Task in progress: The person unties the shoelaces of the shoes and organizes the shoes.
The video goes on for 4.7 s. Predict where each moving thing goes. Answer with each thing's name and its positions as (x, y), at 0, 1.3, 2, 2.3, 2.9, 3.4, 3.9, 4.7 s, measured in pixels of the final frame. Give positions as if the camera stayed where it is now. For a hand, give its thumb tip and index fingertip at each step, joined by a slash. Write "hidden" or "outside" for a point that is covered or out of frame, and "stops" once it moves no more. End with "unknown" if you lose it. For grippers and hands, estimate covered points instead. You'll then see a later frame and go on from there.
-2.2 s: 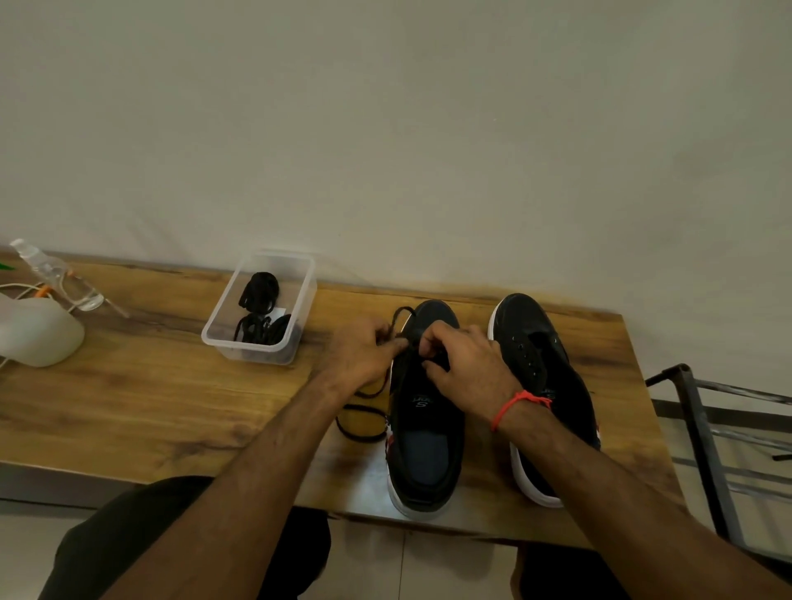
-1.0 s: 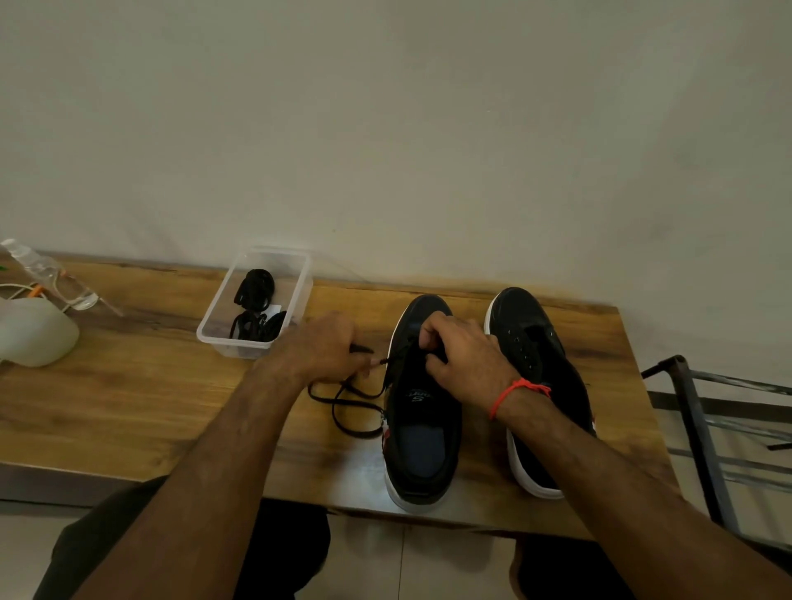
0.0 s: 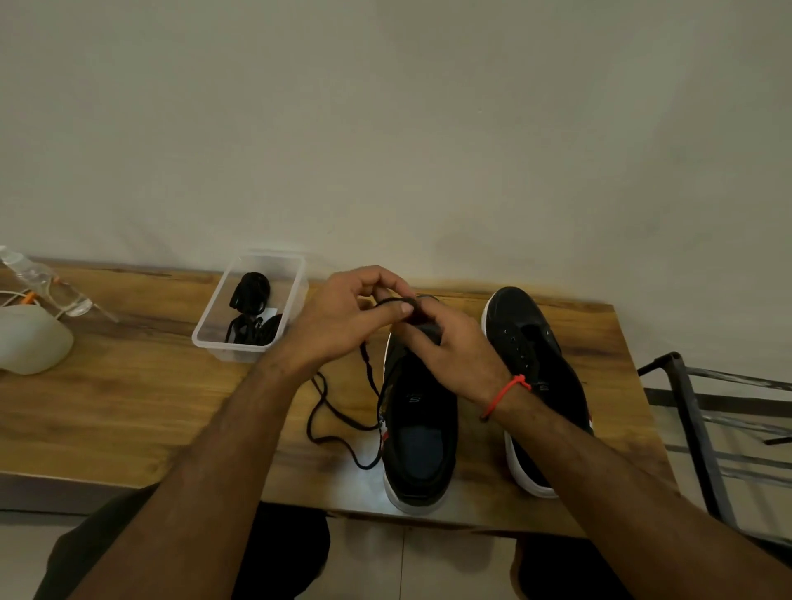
black sneaker with white sole: (418, 406) (418, 406) (418, 406) (418, 406) (418, 406) (418, 406) (420, 408) (434, 407)
black shoelace: (368, 365) (376, 389) (409, 275) (384, 375) (382, 329) (397, 313) (323, 377) (323, 379)
left hand: (407, 307)/(410, 297) (406, 322)/(412, 321) (376, 263)/(376, 269) (410, 291)/(413, 322) (349, 250)/(360, 242) (344, 255)/(352, 251) (437, 330)/(437, 329) (435, 349)/(432, 347)
right hand: (395, 323)/(391, 311) (398, 336)/(396, 315) (433, 297)/(433, 303) (403, 322)/(404, 323) (397, 337)/(399, 336) (404, 332)/(399, 287) (431, 361)/(448, 355) (467, 362)/(444, 365)

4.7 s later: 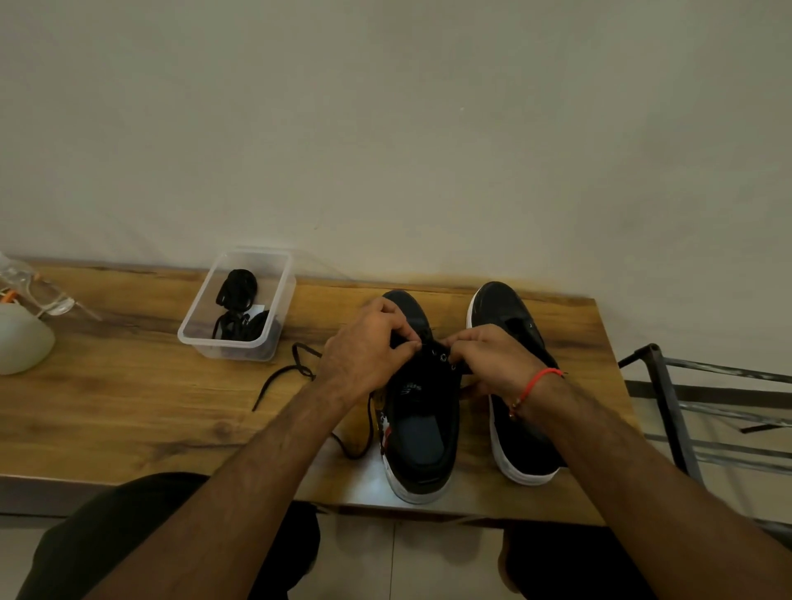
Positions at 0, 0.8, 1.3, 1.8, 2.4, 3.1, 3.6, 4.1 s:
black shoelace: (309, 374) (312, 376) (439, 341) (435, 338) (429, 334) (446, 333) (427, 355) (435, 356)
left hand: (420, 342)/(418, 341) (422, 345)/(419, 341) (417, 350)/(408, 323) (409, 351)/(404, 303) (411, 351)/(405, 311) (398, 351)/(392, 301) (401, 352)/(392, 305) (400, 334)/(383, 320)
right hand: (452, 354)/(430, 357) (439, 352)/(431, 351) (491, 292)/(483, 292) (450, 317)/(454, 329) (435, 347)/(419, 329) (509, 279)/(512, 298) (431, 352)/(430, 344) (455, 366)/(451, 337)

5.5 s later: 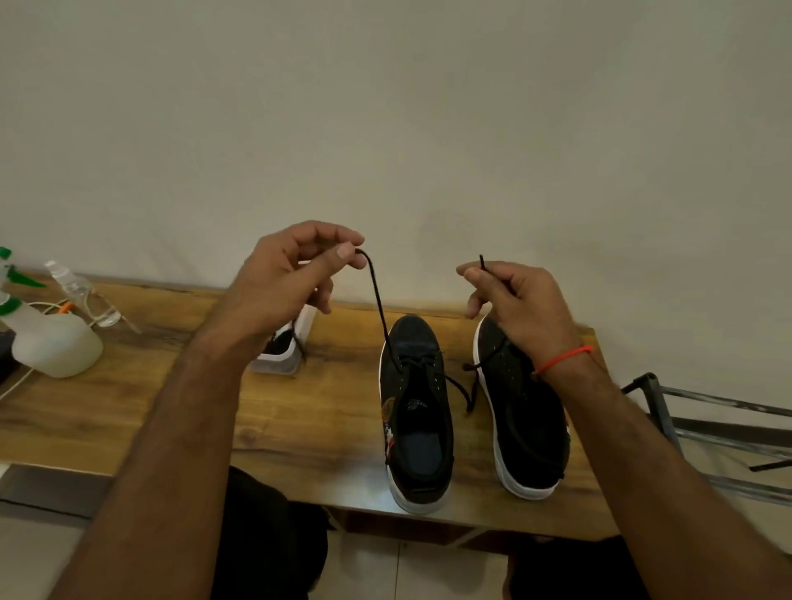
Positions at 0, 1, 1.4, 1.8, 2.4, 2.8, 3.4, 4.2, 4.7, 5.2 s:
black shoelace: (408, 361) (404, 280) (414, 202) (441, 170) (478, 142) (477, 138) (441, 207) (414, 364) (414, 368) (397, 375)
left hand: (348, 249)/(360, 243) outside outside outside outside outside outside (385, 318)/(392, 318) (415, 368)/(398, 378) (381, 373)/(392, 383)
right hand: (473, 268)/(460, 266) outside outside outside outside outside outside (440, 311)/(437, 308) (424, 353)/(422, 353) (412, 372)/(413, 370)

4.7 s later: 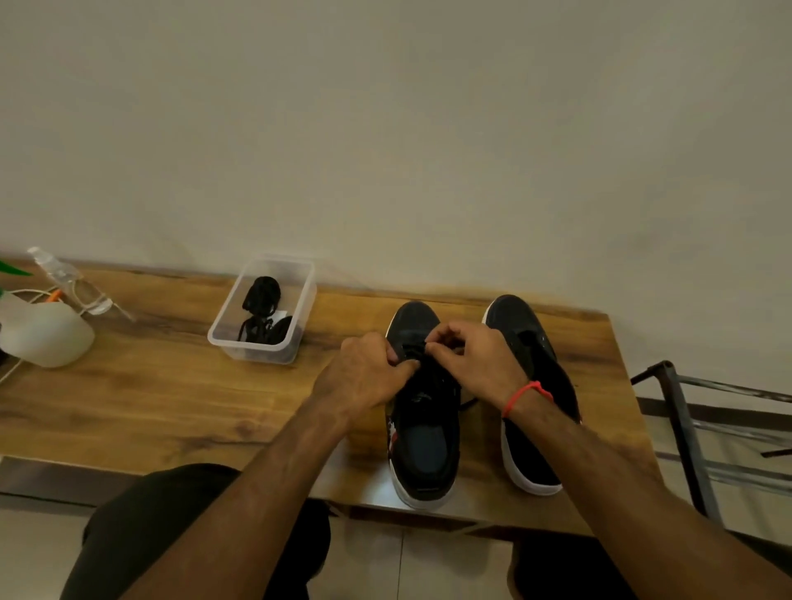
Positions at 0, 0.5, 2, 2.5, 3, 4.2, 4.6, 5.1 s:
black shoelace: (418, 360) (400, 368) (373, 386) (373, 351) (377, 386) (361, 382) (368, 384) (365, 403)
left hand: (419, 360)/(401, 371) (383, 365)/(395, 375) (396, 326)/(394, 347) (317, 274)/(323, 278) (406, 364)/(386, 379) (360, 349)/(351, 388) (363, 370)/(362, 367) (375, 385)/(384, 358)
right hand: (429, 344)/(427, 344) (416, 365)/(417, 362) (408, 365)/(412, 360) (412, 369)/(410, 355) stops

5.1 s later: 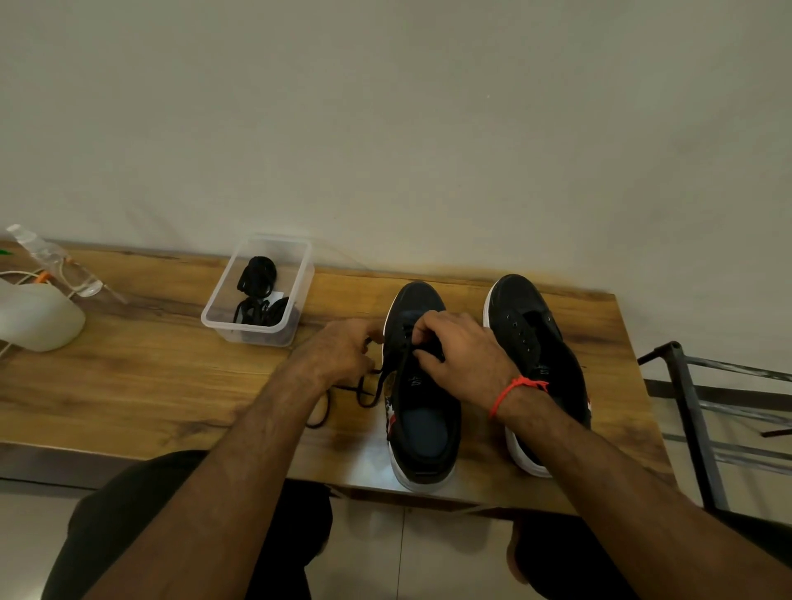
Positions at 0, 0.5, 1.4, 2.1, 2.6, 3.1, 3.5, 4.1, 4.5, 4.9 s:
black shoelace: (365, 386) (354, 373) (419, 279) (422, 263) (407, 335) (410, 328) (401, 312) (369, 299) (379, 373) (320, 366)
left hand: (375, 368)/(385, 339) (384, 310)/(381, 304) (391, 288)/(386, 289) (378, 268)/(379, 258) (386, 257)/(403, 268) (403, 272)/(417, 300) (378, 266)/(389, 262) (272, 209)/(261, 196) (405, 290)/(421, 282) (432, 342)/(431, 339)
right hand: (415, 351)/(414, 340) (417, 343)/(410, 322) (456, 275)/(442, 284) (460, 274)/(450, 285) (428, 304)/(418, 305) (426, 300)/(420, 300) (415, 323)/(408, 321) (433, 306)/(428, 270) (415, 344)/(448, 345) (453, 342)/(451, 357)

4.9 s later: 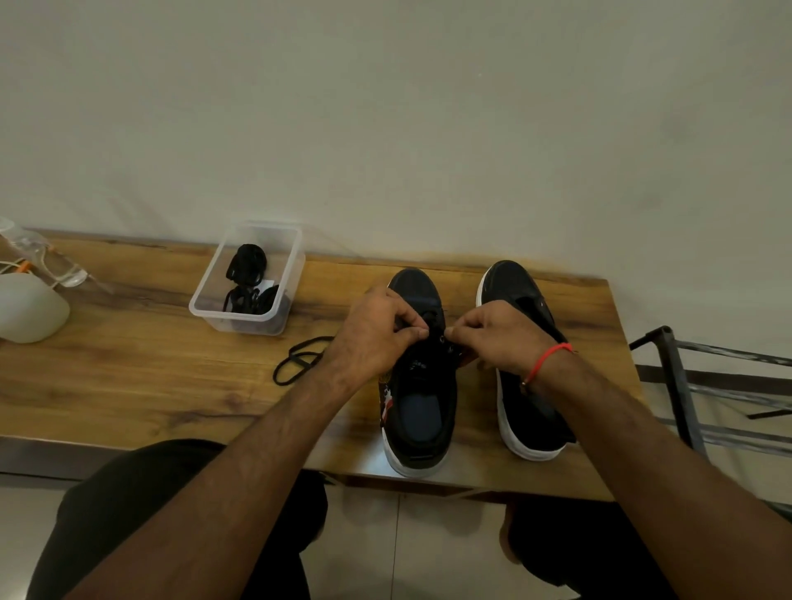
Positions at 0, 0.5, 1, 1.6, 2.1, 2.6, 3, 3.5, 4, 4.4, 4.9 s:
black sneaker with white sole: (418, 374) (416, 373) (412, 373) (412, 370) (411, 371) (411, 371) (409, 371) (402, 372) (401, 371) (406, 368) (407, 369)
black shoelace: (312, 354) (311, 354) (311, 355) (446, 321) (429, 327) (454, 325) (423, 332) (437, 319) (407, 325) stops
left hand: (425, 328)/(424, 326) (432, 327)/(427, 325) (427, 328)/(428, 326) (420, 335)/(403, 314) (406, 350)/(398, 301) (407, 354)/(386, 299) (400, 346)/(384, 303) (401, 327)/(389, 321) (380, 331)/(374, 340) (370, 328)/(370, 340) (354, 260)/(351, 266)
right hand: (446, 328)/(444, 343) (443, 328)/(442, 340) (445, 323)/(438, 336) (491, 266)/(491, 268) (442, 328)/(445, 328) (495, 260)/(496, 250) (436, 333)/(442, 336) (467, 306)/(467, 292) (437, 327)/(443, 323) (450, 328)/(460, 328) (494, 275)/(489, 289)

